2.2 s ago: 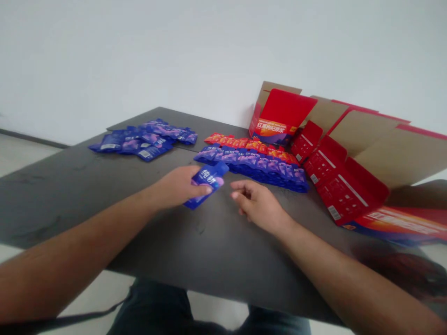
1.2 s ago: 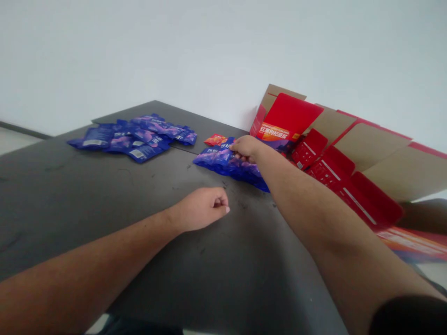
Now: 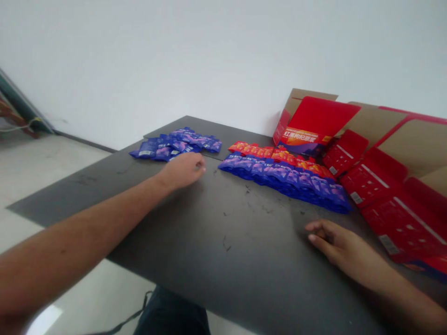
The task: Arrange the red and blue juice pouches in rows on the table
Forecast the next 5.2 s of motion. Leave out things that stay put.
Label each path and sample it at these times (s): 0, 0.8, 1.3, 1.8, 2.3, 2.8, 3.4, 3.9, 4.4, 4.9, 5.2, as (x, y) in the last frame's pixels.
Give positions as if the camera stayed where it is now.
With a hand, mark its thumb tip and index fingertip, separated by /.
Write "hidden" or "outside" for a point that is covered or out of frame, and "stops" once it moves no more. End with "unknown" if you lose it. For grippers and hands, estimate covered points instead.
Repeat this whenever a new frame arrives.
blue juice pouch: hidden hidden hidden hidden hidden hidden (312, 246) (311, 246) (284, 174) (272, 175) (273, 175)
blue juice pouch: hidden hidden hidden hidden (196, 191) (249, 231) (284, 245) (276, 244) (279, 244) stops
blue juice pouch: hidden (212, 145) (208, 148) (203, 164) (205, 185) (260, 225) (306, 248) (302, 245) stops
left hand: (204, 169)/(203, 166) (214, 138)/(211, 129) (218, 149)/(216, 142) (210, 164)/(213, 155) (208, 189)/(214, 178) (267, 228)/(265, 208) (292, 274)/(295, 228) (278, 275)/(285, 227) (282, 281)/(288, 230) stops
right hand: (307, 234)/(305, 232) (311, 233)/(308, 232) (312, 234)/(309, 231) (309, 232)/(306, 229) (310, 237)/(304, 229) (307, 242)/(299, 231) (327, 258)/(319, 232) (320, 258)/(310, 233) (289, 178)/(282, 169) (272, 178)/(262, 173) (275, 180)/(266, 175)

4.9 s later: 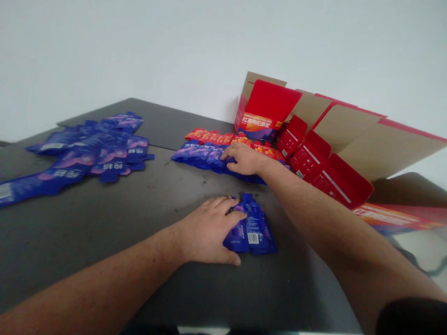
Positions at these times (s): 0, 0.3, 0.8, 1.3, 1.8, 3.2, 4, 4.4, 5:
blue juice pouch: (230, 162) (231, 162) (238, 160) stops
blue juice pouch: (236, 230) (236, 230) (236, 229) (235, 230) (236, 227) (234, 226) (232, 223) (230, 216) (236, 216)
blue juice pouch: (267, 232) (267, 232) (267, 232) (267, 232) (270, 229) (292, 235) (292, 235) (292, 235) (287, 228)
left hand: (239, 267)/(246, 214) (238, 266)/(246, 214) (237, 267)/(245, 213) (236, 256)/(242, 210) (237, 254)/(245, 212) (236, 253)/(240, 211) (233, 247)/(240, 208) (235, 236)/(240, 202) (239, 239)/(246, 209)
right hand: (229, 165)/(221, 160) (232, 167)/(224, 162) (239, 165)/(230, 160) (276, 227)/(269, 213) (270, 230)/(264, 207) (257, 235)/(256, 207) (262, 249)/(259, 227) (251, 242)/(248, 221) (285, 227)/(284, 207)

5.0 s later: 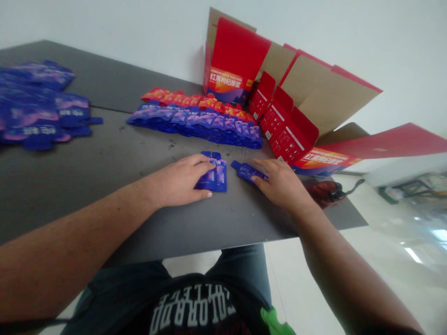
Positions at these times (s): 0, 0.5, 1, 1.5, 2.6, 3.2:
blue juice pouch: (207, 173) (206, 174) (207, 174) (205, 173) (243, 162) (243, 162)
blue juice pouch: (219, 173) (220, 174) (220, 174) (219, 174) (254, 164) (254, 163)
blue juice pouch: (250, 173) (258, 167) (247, 176) (237, 175) (269, 167) (269, 166)
left hand: (210, 192)/(216, 167) (209, 192)/(215, 166) (210, 193)/(215, 166) (209, 190)/(212, 167) (247, 177)/(247, 160) (245, 175)/(244, 161)
right hand: (251, 177)/(251, 162) (264, 175)/(261, 165) (246, 192)/(245, 169) (229, 187)/(236, 167) (259, 178)/(259, 164) (259, 178)/(258, 161)

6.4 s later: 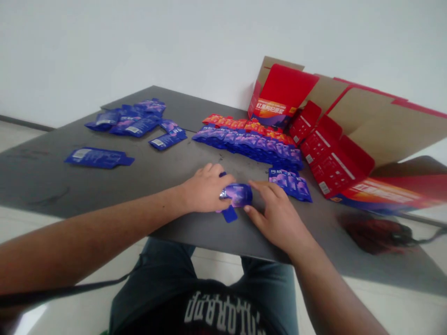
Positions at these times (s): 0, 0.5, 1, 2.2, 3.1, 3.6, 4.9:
blue juice pouch: (237, 195) (259, 204) (264, 210) (258, 210) (256, 200) (258, 187) (275, 180)
blue juice pouch: (225, 186) (223, 185) (242, 197) (247, 203) (246, 188) (251, 183) (267, 178)
blue juice pouch: (226, 207) (228, 206) (228, 206) (210, 207) (232, 186) (242, 180) (259, 176)
left hand: (227, 201)/(231, 183) (212, 191)/(223, 173) (235, 180)/(244, 188) (196, 213)/(201, 200) (231, 196)/(231, 173) (243, 198)/(247, 177) (260, 190)/(261, 173)
right hand: (249, 207)/(247, 185) (263, 206)/(262, 188) (276, 207)/(271, 191) (252, 223)/(249, 204) (256, 218)/(259, 195) (255, 200)/(259, 189) (274, 192)/(277, 186)

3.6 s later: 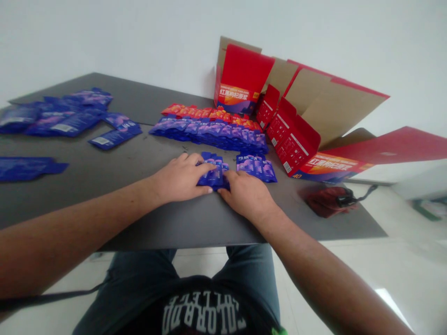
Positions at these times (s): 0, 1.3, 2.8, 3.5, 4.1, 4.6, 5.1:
blue juice pouch: (225, 175) (241, 166) stops
blue juice pouch: (217, 172) (234, 165) stops
blue juice pouch: (207, 170) (225, 163) stops
blue juice pouch: (115, 138) (115, 138) (115, 138) (117, 135) (133, 168) (134, 168) (204, 158)
blue juice pouch: (28, 168) (28, 168) (40, 170) (3, 170) stops
left hand: (210, 188)/(214, 166) (228, 178)/(228, 160) (42, 159)/(36, 146) (116, 140)/(108, 133) (134, 162)/(126, 157) (139, 165)/(130, 168) (209, 153)/(202, 156)
right hand: (222, 189)/(226, 177) (241, 177)/(244, 172) (247, 210)/(248, 210) (246, 211)/(249, 209) (247, 214)/(248, 212) stops

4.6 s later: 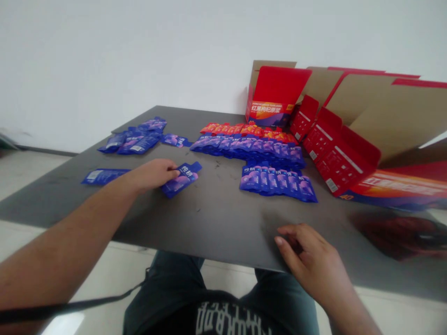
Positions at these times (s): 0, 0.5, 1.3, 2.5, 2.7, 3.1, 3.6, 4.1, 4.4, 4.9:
blue juice pouch: (181, 180) (237, 173) (242, 178) stops
blue juice pouch: (105, 177) (105, 177) (105, 177) (119, 172) (145, 169) (189, 185) (187, 191) (222, 172) (229, 176) (229, 177)
left hand: (185, 177)/(178, 179) (243, 169)/(235, 171) (239, 172)/(232, 181) (118, 171)/(113, 168) (137, 177)/(134, 176) (192, 189)/(185, 182) (189, 189)/(181, 190) (219, 171)/(217, 171) (228, 173)/(223, 174) (229, 180)/(223, 177)

